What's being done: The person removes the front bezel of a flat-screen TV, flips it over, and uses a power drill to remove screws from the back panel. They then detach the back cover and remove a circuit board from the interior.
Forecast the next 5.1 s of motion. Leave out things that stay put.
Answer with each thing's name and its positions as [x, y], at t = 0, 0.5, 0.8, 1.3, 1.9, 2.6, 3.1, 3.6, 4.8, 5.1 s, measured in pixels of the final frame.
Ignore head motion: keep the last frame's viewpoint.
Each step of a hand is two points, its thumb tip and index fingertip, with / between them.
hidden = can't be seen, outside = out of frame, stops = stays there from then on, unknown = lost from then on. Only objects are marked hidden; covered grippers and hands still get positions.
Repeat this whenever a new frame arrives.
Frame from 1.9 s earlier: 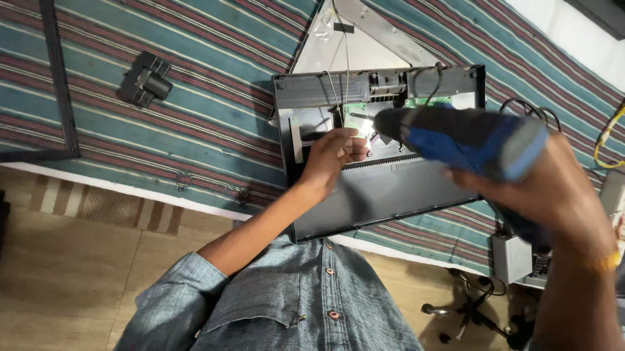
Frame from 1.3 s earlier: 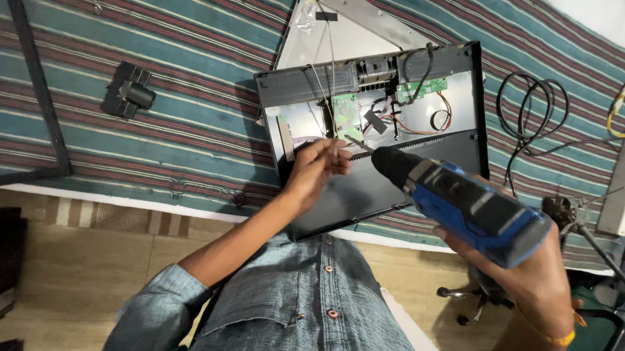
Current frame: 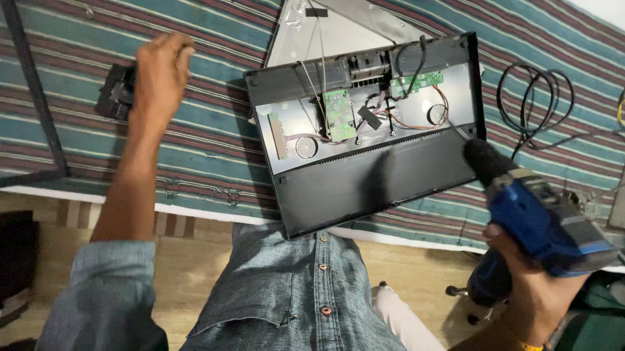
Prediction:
blue and black cordless drill: [532, 219] [500, 215] [461, 213] [454, 205] [460, 211] stops
small metal screw: [190, 44] [173, 22] [161, 7] stops
thin white wire with connector: [310, 81] [310, 81] [310, 81] [310, 81] [305, 81] [310, 79] [310, 79] [311, 80] [315, 68] [315, 68]
left hand: [188, 51]/[190, 46] [169, 10]/[166, 2] [281, 104]/[280, 101] [315, 138]/[317, 126] [312, 135]/[315, 124] [312, 140]/[314, 130] [314, 142]/[315, 134] [313, 142]/[314, 138] [307, 124]/[318, 109] [305, 125]/[316, 119]
right hand: [489, 233]/[538, 214] [476, 223]/[516, 215] [451, 226]/[482, 199] [445, 227]/[469, 199] [319, 141]/[346, 115] [315, 145]/[342, 123] [315, 144]/[340, 125] [317, 144]/[340, 124] [317, 141]/[346, 119] [317, 140]/[346, 117]

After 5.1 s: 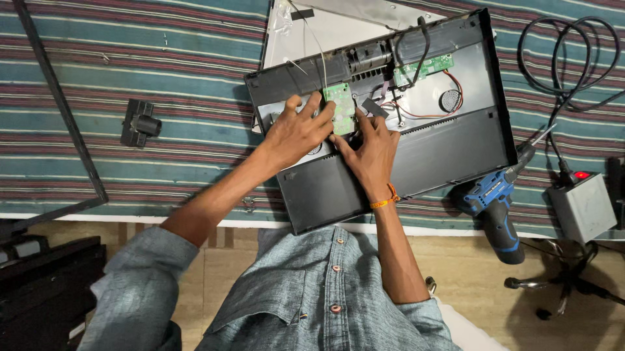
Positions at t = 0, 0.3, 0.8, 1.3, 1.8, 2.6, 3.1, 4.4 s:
green and tan power circuit board: [340, 109] [340, 108] [338, 110] [337, 111] [337, 110] [337, 108] [340, 104] [358, 121]
thin white wire with connector: [299, 69] [299, 69] [299, 69] [299, 69] [299, 69] [274, 75] [265, 85] [265, 85]
thin white wire with connector: [323, 61] [310, 52] [309, 60] [309, 59] [309, 59] [305, 60] [304, 62] [316, 71]
left hand: [317, 125]/[327, 117] [307, 104]/[318, 92] [323, 135]/[326, 124] [321, 133]/[326, 126] [320, 134]/[323, 127] [313, 129]/[311, 121] [313, 127]/[314, 117] [342, 143]/[343, 117]
right hand: [330, 139]/[356, 111] [330, 139]/[355, 112] [327, 140]/[353, 113] [328, 140]/[353, 113] [327, 139]/[351, 112] [329, 137]/[356, 108] [331, 128]/[355, 110] [346, 143]/[374, 111]

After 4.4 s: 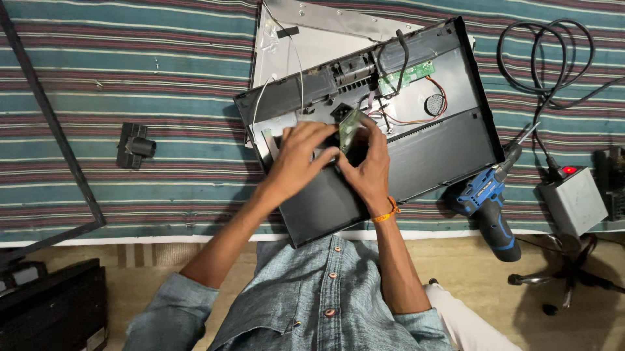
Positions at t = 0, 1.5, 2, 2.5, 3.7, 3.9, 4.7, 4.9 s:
green and tan power circuit board: [349, 130] [375, 109] [374, 108] [373, 108] [369, 106] [367, 106] [369, 110] [369, 112]
left hand: [335, 152]/[334, 127] [338, 142]/[338, 129] [363, 130]/[356, 121] [363, 134]/[357, 123] [352, 128]/[354, 124] [356, 125]/[354, 121] [356, 127]/[352, 124] [356, 132]/[352, 124]
right hand: [339, 151]/[364, 119] [383, 125]/[382, 105] [382, 123]/[378, 107] [382, 125]/[376, 107] [376, 126]/[375, 103] [376, 127]/[374, 104] [377, 127]/[375, 109] [380, 128]/[378, 112]

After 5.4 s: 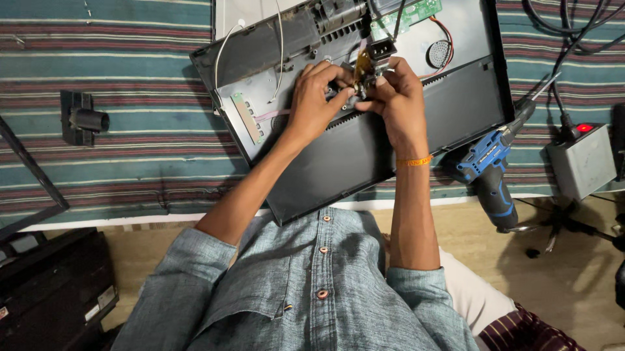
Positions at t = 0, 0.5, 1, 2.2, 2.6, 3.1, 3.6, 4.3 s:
green and tan power circuit board: [371, 66] [374, 65] [366, 58] [370, 59] [367, 55] [366, 58] [369, 57] [317, 66]
left hand: [350, 91]/[346, 85] [352, 88]/[351, 84] [347, 81]/[350, 73] [347, 93]/[353, 70] [346, 90]/[350, 69] [343, 90]/[348, 73] [341, 91]/[352, 71] [299, 56]/[332, 53]
right hand: [377, 74]/[374, 66] [376, 74]/[370, 62] [379, 73]/[372, 61] [375, 85]/[378, 62] [376, 81]/[388, 55] [377, 80]/[383, 56] [382, 75]/[387, 54] [337, 108]/[339, 99]

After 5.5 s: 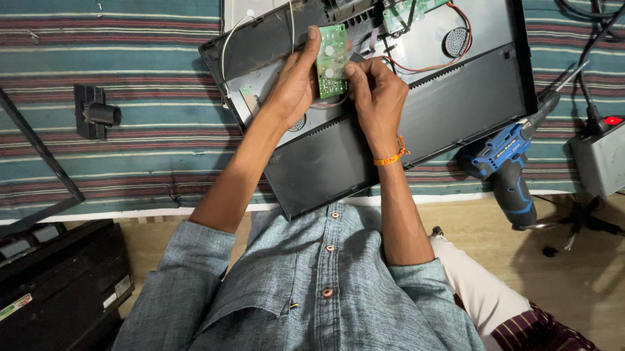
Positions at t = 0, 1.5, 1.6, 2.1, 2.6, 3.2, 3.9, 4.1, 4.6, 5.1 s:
green and tan power circuit board: [332, 61] [365, 46] [365, 44] [360, 41] [360, 38] [365, 44] [382, 51] [380, 50] [360, 42] [381, 46]
left hand: [308, 32]/[345, 42] [319, 43]/[349, 48] [322, 42]/[351, 47] [323, 44]/[348, 41] [326, 47]/[348, 42] [327, 47]/[354, 47] [330, 51]/[359, 58] [330, 50]/[359, 56] [338, 58]/[349, 39] [349, 64]/[362, 44]
right hand: [350, 63]/[355, 77] [384, 59]/[384, 51] [386, 56]/[385, 51] [384, 57]/[379, 42] [374, 66]/[379, 39] [379, 69]/[378, 38] [381, 73]/[375, 51] [380, 73]/[374, 47] [380, 65]/[379, 41] [390, 65]/[380, 43]

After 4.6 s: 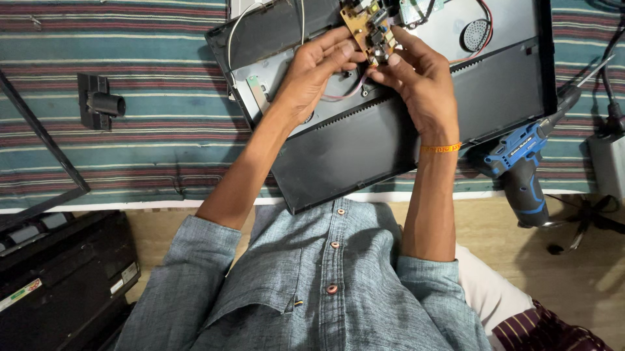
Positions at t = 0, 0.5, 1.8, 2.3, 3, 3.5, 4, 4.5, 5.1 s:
green and tan power circuit board: [371, 31] [393, 36] [393, 34] [390, 31] [374, 26] [350, 42] [343, 45] [349, 40] [372, 34]
left hand: [349, 48]/[360, 28] [359, 55]/[374, 34] [362, 57]/[378, 35] [356, 53]/[373, 35] [349, 49]/[358, 24] [335, 33]/[358, 40] [320, 28]/[351, 32] [323, 34]/[355, 31] [361, 54]/[360, 30]
right hand: [392, 56]/[391, 30] [402, 56]/[392, 33] [402, 53]/[391, 34] [398, 54]/[392, 33] [395, 54]/[405, 44] [370, 84]/[365, 70] [371, 70]/[374, 53] [352, 82]/[365, 50] [386, 58]/[387, 37]

